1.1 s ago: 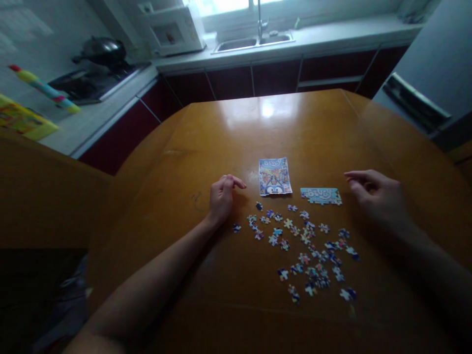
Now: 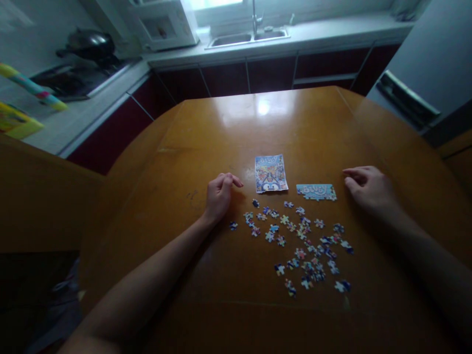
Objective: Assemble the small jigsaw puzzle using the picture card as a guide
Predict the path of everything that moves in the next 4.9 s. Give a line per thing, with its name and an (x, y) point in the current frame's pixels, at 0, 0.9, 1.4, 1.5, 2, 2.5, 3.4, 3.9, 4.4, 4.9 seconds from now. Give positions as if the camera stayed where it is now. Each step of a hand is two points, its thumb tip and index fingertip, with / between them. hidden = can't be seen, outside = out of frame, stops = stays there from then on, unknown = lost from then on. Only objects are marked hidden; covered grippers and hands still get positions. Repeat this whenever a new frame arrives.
pale blue jigsaw piece: (270, 236) (271, 235) (272, 237) (271, 239) (271, 242) (271, 243) (285, 222) hidden hidden hidden
left hand: (231, 174)/(240, 187) (271, 238)/(267, 234) (269, 236)/(269, 238) (268, 236)/(270, 237) (267, 238)/(273, 241) (273, 245)/(277, 247) (288, 229)/(282, 222) (305, 197)/(302, 193) (302, 198)/(299, 193) (298, 195)/(301, 198)
right hand: (346, 178)/(343, 173) (346, 177)/(342, 172) (346, 177)/(342, 172) (346, 177)/(342, 172) (346, 176)/(342, 172) (346, 177)/(342, 172) (346, 176)/(341, 172) (345, 175)/(339, 172) (345, 175)/(339, 172) (340, 176)/(332, 173)

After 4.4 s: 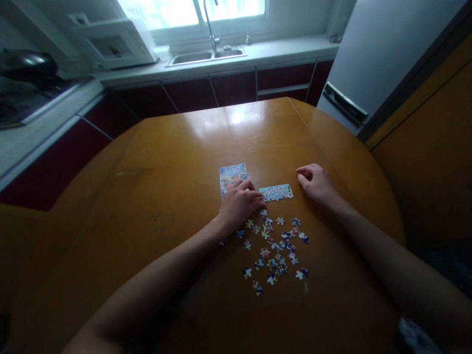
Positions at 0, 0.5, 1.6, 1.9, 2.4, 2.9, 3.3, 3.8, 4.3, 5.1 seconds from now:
left hand: (265, 203)/(263, 198) (261, 200)/(265, 202) (255, 199)/(264, 201) (248, 189)/(259, 187) (200, 188)/(208, 186) (204, 189)/(212, 189) stops
right hand: (299, 175)/(295, 173) (294, 178)/(289, 175) (288, 183)/(280, 182) (291, 181)/(283, 179) (297, 177)/(290, 175) (297, 176)/(292, 176) (296, 178)/(290, 177) (292, 181)/(288, 180) (294, 180)/(288, 178) (301, 177)/(295, 174)

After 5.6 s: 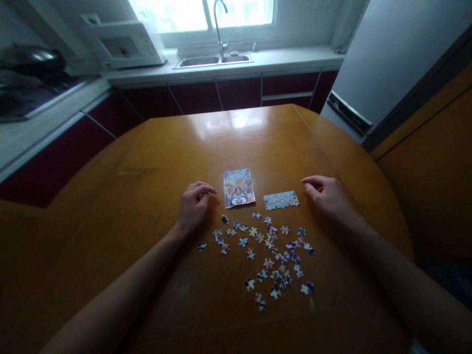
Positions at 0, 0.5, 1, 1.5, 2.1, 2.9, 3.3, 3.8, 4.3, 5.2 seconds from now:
right hand: (306, 186)/(301, 183) (307, 185)/(301, 183) (303, 191)/(298, 190) (298, 218)/(292, 216) (294, 223)/(290, 224) (302, 205)/(298, 208) (301, 203)/(296, 205) (305, 203)/(300, 203) (304, 207)/(301, 209) (308, 203)/(299, 208)

